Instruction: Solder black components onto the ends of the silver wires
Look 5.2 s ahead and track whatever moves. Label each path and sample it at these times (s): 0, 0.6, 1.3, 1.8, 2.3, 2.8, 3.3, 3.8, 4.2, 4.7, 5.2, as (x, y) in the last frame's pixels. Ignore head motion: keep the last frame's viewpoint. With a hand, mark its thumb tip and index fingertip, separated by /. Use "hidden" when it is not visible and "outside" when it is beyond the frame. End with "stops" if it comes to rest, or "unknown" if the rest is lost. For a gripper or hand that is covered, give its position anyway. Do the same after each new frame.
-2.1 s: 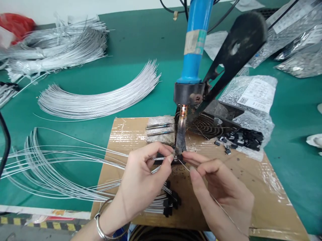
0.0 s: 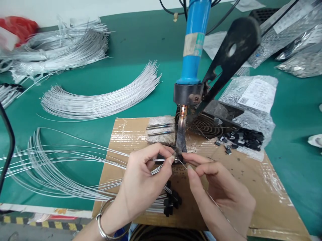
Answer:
right hand: (189, 171)/(193, 181) (189, 171)/(192, 179) (188, 171)/(190, 177) (188, 172)/(190, 178) (188, 172)/(189, 177) stops

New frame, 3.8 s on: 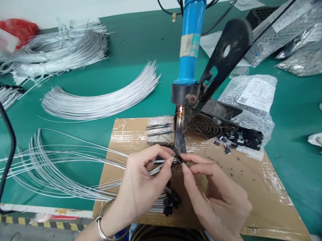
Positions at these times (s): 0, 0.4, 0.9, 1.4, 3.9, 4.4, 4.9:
pair of silver wires: hidden hidden hidden hidden (113, 108) (104, 104) (95, 183)
left hand: (171, 159)/(175, 166) (172, 158)/(175, 165) (173, 157)/(173, 163) (173, 157)/(174, 162) (128, 105)/(126, 97) (112, 102)/(112, 101) (92, 179)/(87, 189)

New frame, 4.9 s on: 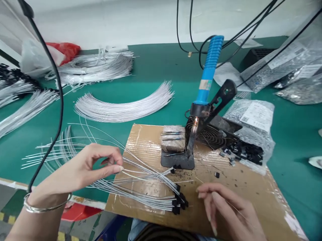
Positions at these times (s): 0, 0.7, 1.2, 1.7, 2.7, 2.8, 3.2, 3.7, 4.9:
thin solder wire: hidden (212, 197) (217, 203) (219, 194) (214, 196) (214, 197) (214, 195) (212, 196) (212, 189)
pair of silver wires: (122, 170) (136, 172) (137, 171) (138, 158) (134, 157) (134, 157) (135, 156) (135, 159) (135, 155)
left hand: (120, 167)/(117, 174) (142, 173)/(140, 180) (150, 175)/(142, 187) (88, 120)/(74, 134) (185, 181)/(184, 188) (186, 180)/(184, 188) (186, 179)/(183, 189) (187, 180)/(184, 189) (185, 175)/(181, 183)

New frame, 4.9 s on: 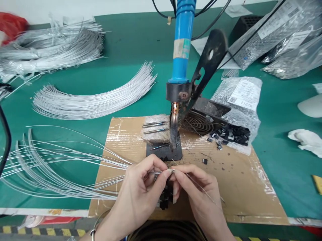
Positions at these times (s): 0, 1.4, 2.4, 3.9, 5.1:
right hand: (176, 172)/(171, 173) (178, 172)/(172, 177) (177, 170)/(171, 174) (176, 170)/(174, 178) (177, 172)/(176, 180)

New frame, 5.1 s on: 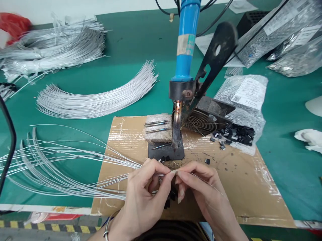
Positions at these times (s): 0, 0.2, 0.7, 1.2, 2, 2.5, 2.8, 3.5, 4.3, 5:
thin solder wire: (201, 181) (201, 181) (203, 182) (203, 181) (231, 182) (231, 180) (219, 178) (212, 181) (210, 181) (209, 180)
small black component: (207, 161) (207, 161) (207, 161) (207, 161) (208, 160) (202, 164) (190, 167) (180, 171) stops
left hand: (169, 174)/(169, 182) (168, 172)/(168, 181) (168, 171)/(168, 177) (169, 170)/(170, 176) (168, 166)/(170, 170) (168, 167)/(169, 172) (168, 167)/(169, 172) (175, 168)/(176, 178) stops
right hand: (179, 172)/(178, 180) (180, 171)/(177, 179) (180, 170)/(176, 177) (180, 171)/(176, 173) (210, 164)/(211, 159) (203, 164)/(205, 162) (193, 165)/(191, 165) (183, 169)/(180, 168) stops

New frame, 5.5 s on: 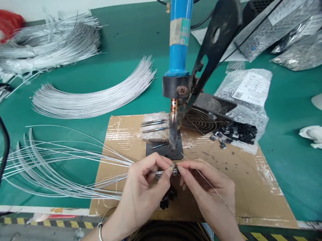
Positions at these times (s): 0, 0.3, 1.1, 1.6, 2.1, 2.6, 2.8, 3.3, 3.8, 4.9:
pair of silver wires: (105, 159) (104, 157) (103, 153) (102, 151) stops
small black component: (176, 171) (176, 168) (176, 157) (173, 154) stops
left hand: (174, 168)/(174, 179) (173, 165)/(173, 174) (168, 159)/(169, 166) (168, 154)/(168, 159) (167, 152)/(167, 159) stops
right hand: (181, 169)/(178, 169) (196, 164)/(182, 160) (189, 166)/(193, 178) (185, 164)/(190, 176) (184, 162)/(188, 175) (184, 162)/(189, 176) (185, 162)/(189, 176) (184, 161)/(188, 175) (185, 162)/(189, 176) (183, 166)/(187, 176)

